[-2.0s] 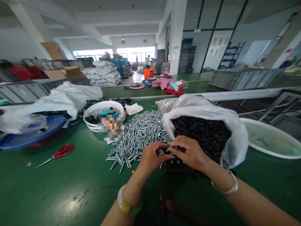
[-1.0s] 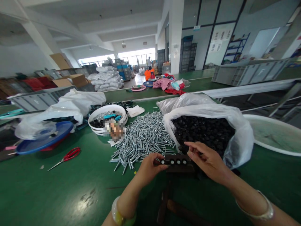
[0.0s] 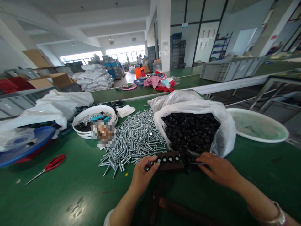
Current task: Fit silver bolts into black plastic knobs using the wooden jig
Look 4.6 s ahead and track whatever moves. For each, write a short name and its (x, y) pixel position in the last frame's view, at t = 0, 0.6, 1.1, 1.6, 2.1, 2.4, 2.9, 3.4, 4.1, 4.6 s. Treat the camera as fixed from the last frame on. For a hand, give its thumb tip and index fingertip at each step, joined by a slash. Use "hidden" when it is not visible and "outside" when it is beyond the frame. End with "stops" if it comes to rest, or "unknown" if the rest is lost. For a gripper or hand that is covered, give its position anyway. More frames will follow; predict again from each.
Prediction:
left hand: (158, 164)/(157, 159) (158, 150)/(159, 151) (176, 151)/(180, 146) (175, 147)/(176, 146) (170, 131)/(172, 131) (171, 135)/(171, 132) (176, 134)/(175, 132) (174, 147)/(174, 137) (155, 162)/(155, 155) (160, 162)/(160, 154)
right hand: (201, 164)/(195, 162) (187, 150)/(184, 147) (195, 135)/(193, 134) (189, 142)/(188, 142) (196, 127)/(195, 132) (201, 125)/(199, 126) (189, 136)/(187, 134) (176, 139)/(174, 145) (186, 151)/(183, 148) (176, 161)/(173, 156)

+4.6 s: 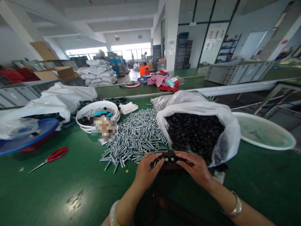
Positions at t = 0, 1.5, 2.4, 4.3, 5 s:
wooden-handled hammer: (175, 208) (175, 208) (175, 208) (175, 217) (215, 188)
left hand: (162, 161)/(163, 154) (139, 150)/(140, 150) (160, 161)/(162, 155) (141, 167)/(144, 168) (146, 177)/(146, 179)
right hand: (178, 161)/(175, 156) (198, 144)/(196, 141) (174, 157)/(171, 155) outside outside/(228, 195)

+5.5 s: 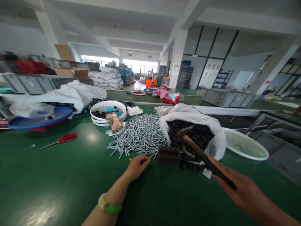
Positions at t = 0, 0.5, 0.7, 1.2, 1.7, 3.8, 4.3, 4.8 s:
wooden-handled hammer: (200, 154) (190, 160) (181, 159) (177, 194) (163, 190) stops
left hand: (150, 161)/(150, 164) (150, 161)/(150, 164) (150, 161)/(150, 164) (149, 151)/(151, 153) (167, 153)/(166, 148) (56, 225)/(61, 215) (153, 152)/(153, 147) (157, 147)/(158, 147)
right hand: (215, 178)/(206, 158) (204, 176)/(192, 158) (198, 173)/(186, 157) (203, 212)/(187, 193) (172, 155)/(170, 149) (124, 187)/(119, 181) (201, 152)/(197, 149) (183, 148)/(180, 143)

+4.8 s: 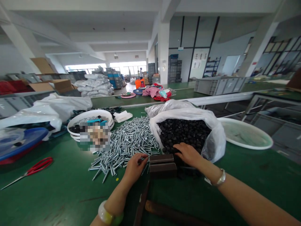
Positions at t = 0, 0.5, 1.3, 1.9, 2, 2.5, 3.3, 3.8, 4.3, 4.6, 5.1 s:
black plastic knob: hidden hidden hidden (138, 151) (140, 153) (141, 151) (147, 161) (152, 161) (155, 161) stops
silver bolt: hidden hidden hidden (146, 149) (147, 150) (144, 150) (147, 161) (152, 161) (156, 161) stops
left hand: (146, 157)/(148, 157) (150, 154)/(151, 153) (138, 145)/(140, 143) (146, 152)/(144, 147) (148, 153)/(146, 148) (149, 156)/(147, 143) (150, 168)/(152, 158) (156, 170)/(155, 153) (160, 169)/(157, 156) (160, 168)/(157, 156) (155, 157)/(154, 155)
right hand: (178, 152)/(173, 147) (182, 137)/(180, 134) (150, 146)/(150, 146) (151, 148)/(150, 149) (152, 150)/(151, 152) (145, 153)/(147, 154) (162, 141)/(166, 145) (155, 146)/(157, 148) (153, 154)/(151, 153) (153, 155)/(153, 155) (175, 129)/(171, 126)

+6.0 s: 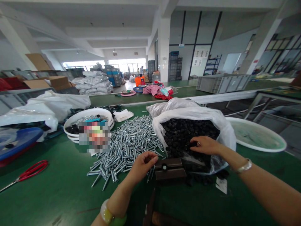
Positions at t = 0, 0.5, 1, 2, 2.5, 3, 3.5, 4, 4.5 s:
black plastic knob: hidden (166, 153) (153, 159) (150, 161) (154, 169) (157, 165) (158, 168) (164, 168) (164, 168)
silver bolt: (198, 144) (169, 152) (164, 155) (151, 161) (154, 169) (158, 165) (158, 168) (164, 168) (164, 168)
silver bolt: hidden hidden hidden hidden hidden hidden hidden (191, 133) (194, 141)
left hand: (158, 158)/(157, 158) (162, 161)/(161, 148) (161, 161)/(158, 155) (157, 165)/(153, 157) (159, 176)/(161, 166) (159, 172)/(160, 165) (162, 172)/(160, 165) (163, 153)/(163, 149) (185, 149)/(183, 144)
right hand: (191, 145)/(189, 142) (161, 157)/(162, 153) (156, 149)/(149, 147) (162, 164)/(156, 154) (173, 155)/(168, 152) (167, 149)/(164, 148) (158, 154)/(155, 153) (188, 133)/(186, 127) (197, 138)/(197, 136)

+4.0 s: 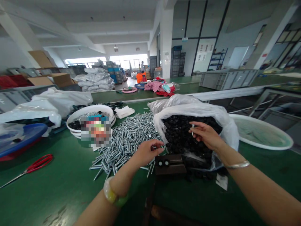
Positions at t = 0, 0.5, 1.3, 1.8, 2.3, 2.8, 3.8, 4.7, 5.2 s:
black plastic knob: hidden hidden (154, 151) (163, 171) (160, 163) stops
silver bolt: (193, 130) (196, 138) (154, 151) (163, 171) (160, 163) stops
black plastic knob: hidden hidden hidden hidden hidden hidden (151, 149) (142, 155) (144, 160)
silver bolt: hidden hidden hidden hidden hidden hidden (161, 136) (147, 151) (146, 160)
left hand: (164, 149)/(164, 146) (187, 146)/(184, 141) (161, 157)/(158, 151) (169, 177)/(167, 170) (198, 160)/(197, 154) (186, 166)/(185, 162) (155, 152)/(152, 144) (148, 157)/(144, 152) (153, 159)/(151, 153)
right hand: (189, 130)/(188, 124) (199, 135)/(199, 133) (203, 141)/(187, 130) (184, 159)/(175, 152) (204, 136)/(196, 134) (210, 136)/(207, 136) (160, 143)/(158, 142) (152, 149)/(152, 150) (147, 162)/(150, 160)

